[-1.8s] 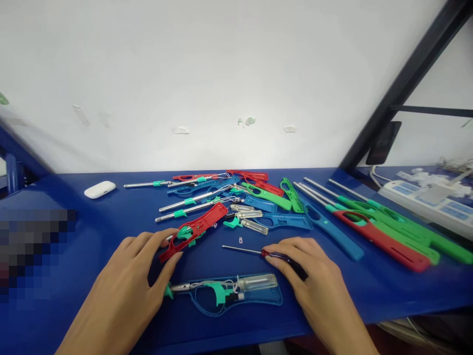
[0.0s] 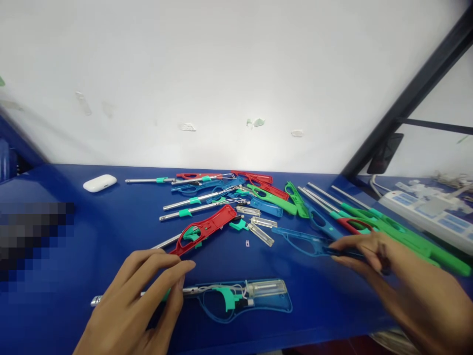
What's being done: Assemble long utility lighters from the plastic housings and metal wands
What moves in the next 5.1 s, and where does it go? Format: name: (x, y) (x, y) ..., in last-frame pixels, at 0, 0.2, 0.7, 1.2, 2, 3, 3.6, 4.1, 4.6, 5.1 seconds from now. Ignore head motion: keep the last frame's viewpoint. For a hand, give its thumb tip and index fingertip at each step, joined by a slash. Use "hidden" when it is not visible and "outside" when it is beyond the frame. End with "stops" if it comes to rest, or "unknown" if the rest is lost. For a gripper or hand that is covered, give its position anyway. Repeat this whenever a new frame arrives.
blue lighter body with metal wand: (235, 297) (235, 297) (235, 297) (235, 297) (235, 297) (226, 301) (225, 303) stops
blue housing half, hollow inner side showing: (312, 245) (297, 260) (266, 274) (310, 256) stops
blue housing cover half: (264, 206) (264, 206) (264, 206) (264, 206) (267, 197) (251, 295) (249, 298) stops
small red and black screwdriver: (383, 256) (396, 296) (359, 295) (325, 243) (293, 194) hidden (304, 307) (301, 307) (298, 308) (295, 302)
left hand: (173, 277)/(195, 266) (178, 279)/(200, 260) (210, 280)/(226, 260) (203, 274)/(224, 265) (196, 276)/(219, 267) (191, 292)/(205, 276) (185, 297)/(203, 281) (187, 300)/(204, 279) (192, 304)/(204, 282) (210, 317)/(207, 289)
right hand: (340, 253)/(362, 270) (328, 274)/(350, 293) (304, 281)/(333, 301) (308, 239)/(338, 252) (286, 199)/(297, 206) (275, 299)/(281, 288) (269, 308)/(263, 279) (265, 300)/(263, 284) (267, 303)/(259, 278) (276, 293)/(259, 286)

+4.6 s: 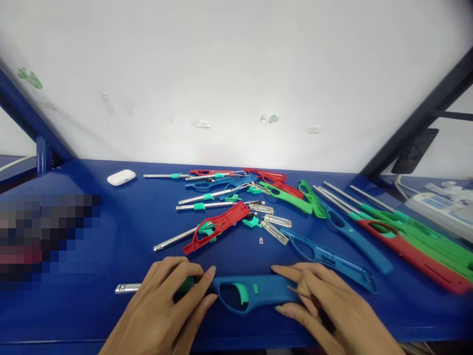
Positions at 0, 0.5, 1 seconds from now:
left hand: (209, 294)/(220, 274) (226, 308)/(222, 280) (234, 305)/(236, 278)
right hand: (283, 299)/(273, 275) (291, 291)/(274, 282) (290, 291)/(280, 292)

